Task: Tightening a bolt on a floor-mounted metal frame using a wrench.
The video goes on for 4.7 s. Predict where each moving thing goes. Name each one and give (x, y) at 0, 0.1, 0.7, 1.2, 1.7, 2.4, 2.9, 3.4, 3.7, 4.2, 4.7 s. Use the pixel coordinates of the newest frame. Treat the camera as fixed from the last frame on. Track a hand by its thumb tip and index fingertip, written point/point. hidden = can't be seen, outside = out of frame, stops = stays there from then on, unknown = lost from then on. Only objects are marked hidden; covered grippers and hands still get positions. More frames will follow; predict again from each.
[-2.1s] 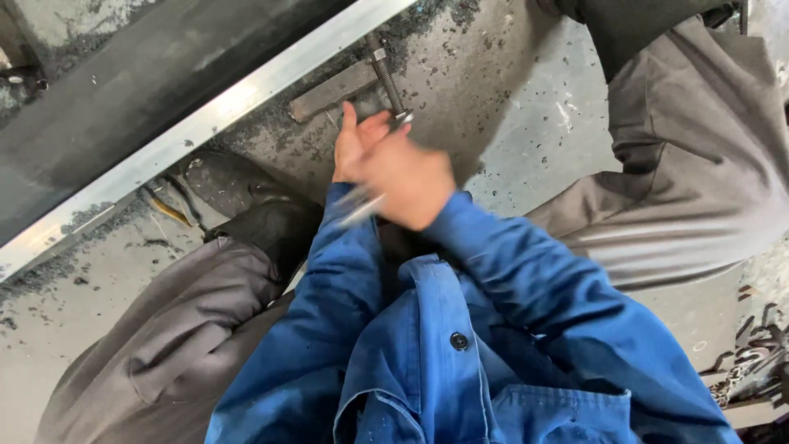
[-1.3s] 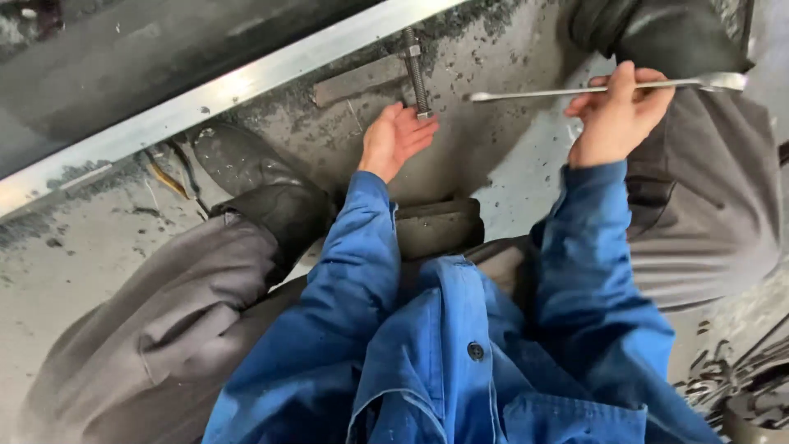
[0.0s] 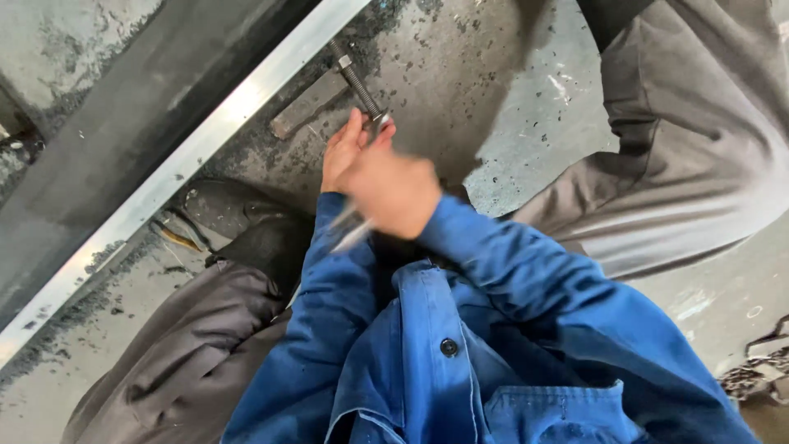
silver combination wrench: (367, 176) (471, 73) (506, 70) (317, 194) (315, 190) (327, 186) (467, 87) (314, 192) (307, 192) (330, 175) (489, 79)
left hand: (354, 112)/(375, 116) (357, 113)/(374, 115) (415, 111)/(392, 83) (331, 156)/(326, 147) (368, 152)/(363, 134) (372, 145)/(365, 129) (453, 120)/(443, 81) (362, 140)/(363, 131) (355, 143)/(353, 142) (381, 139)/(370, 133) (460, 110)/(457, 86)
right hand: (366, 195)/(356, 193) (457, 62)/(465, 60) (534, 49)/(539, 52) (306, 230)/(287, 225) (297, 225)/(287, 215) (316, 226)/(303, 217) (512, 51)/(502, 58) (301, 230)/(285, 224) (294, 227)/(274, 218) (322, 201)/(318, 191) (522, 48)/(514, 66)

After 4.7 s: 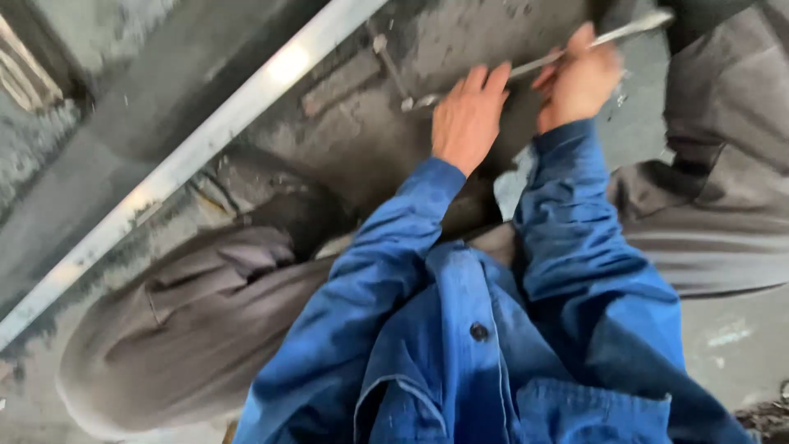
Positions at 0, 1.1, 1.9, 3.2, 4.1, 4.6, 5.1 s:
silver combination wrench: (542, 62) (346, 167) (616, 21) (536, 42) (333, 172) (516, 50) (355, 169)
left hand: (505, 95)/(504, 68) (379, 129)/(380, 125) (505, 89)/(502, 65) (458, 93)/(438, 70) (363, 130)/(380, 120) (458, 94)/(451, 80) (372, 125)/(395, 127)
right hand: (586, 27)/(574, 48) (336, 193)/(324, 194) outside/(620, 3) (540, 25)/(542, 20) (326, 189)/(310, 189) (503, 43)/(510, 39) (347, 189)/(341, 179)

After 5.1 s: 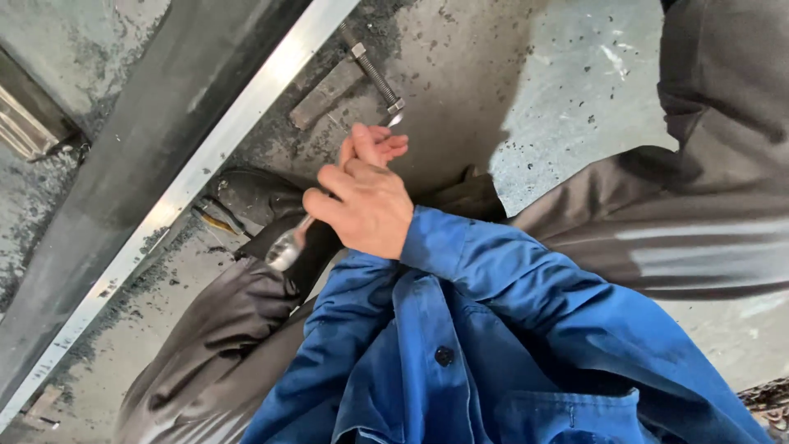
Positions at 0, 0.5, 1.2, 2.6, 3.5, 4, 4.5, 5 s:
silver combination wrench: (338, 185) (321, 187) (481, 58) (327, 175) (317, 169) (323, 184) (347, 186) (335, 174)
left hand: (353, 136)/(378, 133) (332, 146)/(355, 130) (466, 115)/(432, 54) (351, 125)/(366, 107) (398, 122)/(391, 106) (358, 137)/(363, 123) (364, 137)/(375, 117) (351, 128)/(377, 106)
right hand: (326, 211)/(317, 202) (313, 209)/(300, 209) (478, 40)/(489, 26) (328, 200)/(317, 197) (305, 191)/(283, 182) (315, 208)/(293, 207) (337, 215)/(330, 209) (325, 195)/(324, 192)

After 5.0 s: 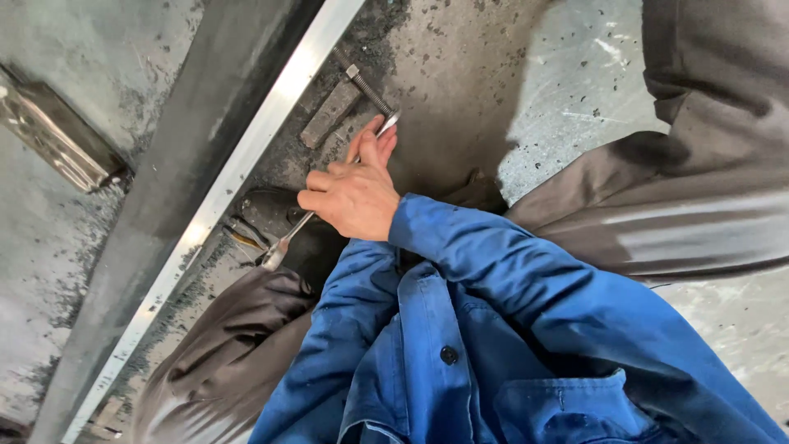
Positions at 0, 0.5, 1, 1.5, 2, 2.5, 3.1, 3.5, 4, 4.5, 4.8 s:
silver combination wrench: (330, 189) (455, 33) (442, 38) (308, 197) (326, 200) (346, 184) (494, 46) (315, 186) (315, 191) (319, 190) (321, 187)
left hand: (344, 146)/(371, 123) (445, 110)/(404, 54) (435, 88)/(425, 79) (326, 169)/(346, 145) (360, 147)/(365, 136) (370, 137)/(370, 123) (447, 101)/(435, 65) (360, 126)/(376, 137) (346, 132)/(373, 147) (336, 150)/(372, 144) (347, 134)/(370, 133)
right hand: (318, 208)/(315, 205) (442, 32)/(450, 19) (422, 22)/(450, 19) (305, 213)/(283, 213) (315, 218)/(311, 218) (338, 207)/(335, 199) (487, 27)/(499, 17) (297, 204)/(291, 198) (316, 209)/(298, 206) stops

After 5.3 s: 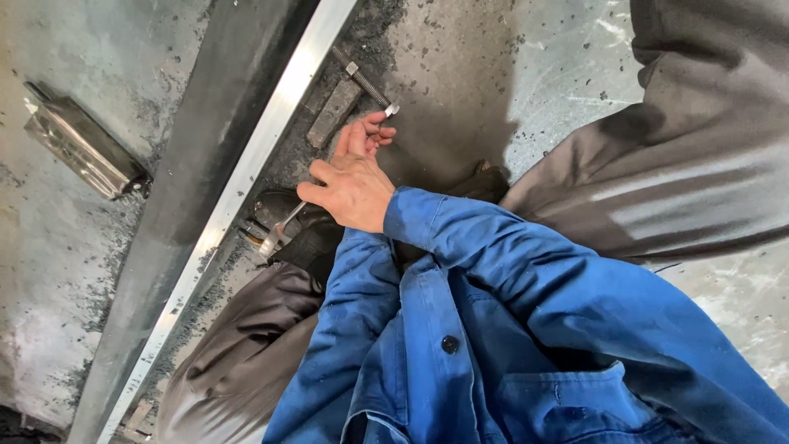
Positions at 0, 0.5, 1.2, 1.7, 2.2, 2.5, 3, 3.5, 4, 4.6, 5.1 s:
silver combination wrench: (330, 179) (338, 169) (509, 10) (318, 187) (330, 184) (334, 179) (377, 113) (461, 31) (332, 154) (318, 181) (320, 177)
long threaded hex bolt: (365, 80) (365, 80) (365, 80) (365, 80) (365, 80) (365, 80) (350, 76) (371, 90) (365, 78) stops
left hand: (353, 129)/(373, 126) (370, 116)/(387, 107) (461, 82)/(439, 43) (347, 152)/(360, 142) (346, 159)/(365, 138) (350, 150)/(366, 134) (380, 89)/(374, 83) (455, 62)/(440, 22) (429, 97)/(419, 80) (369, 130)/(380, 133) (350, 133)/(369, 139)
right hand: (325, 199)/(311, 193) (334, 182)/(328, 179) outside (304, 205)/(284, 203) (327, 199)/(308, 198) (329, 199)/(314, 195) (350, 125)/(354, 104) outside (319, 146)/(305, 142) (309, 197)/(283, 195) (314, 196)/(294, 191)

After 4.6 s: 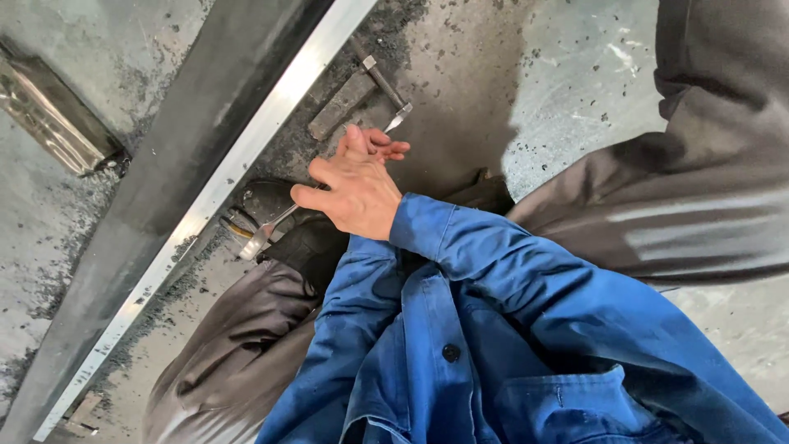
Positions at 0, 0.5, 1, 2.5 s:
silver combination wrench: (327, 181) (330, 178) (335, 181) (531, 45)
left hand: (379, 132)/(388, 135) (361, 133)/(379, 142) (364, 126)/(381, 132) (491, 71)/(491, 56)
right hand: (323, 201)/(298, 198) (328, 200)/(310, 195) (331, 196)/(323, 194) (538, 11)/(535, 20)

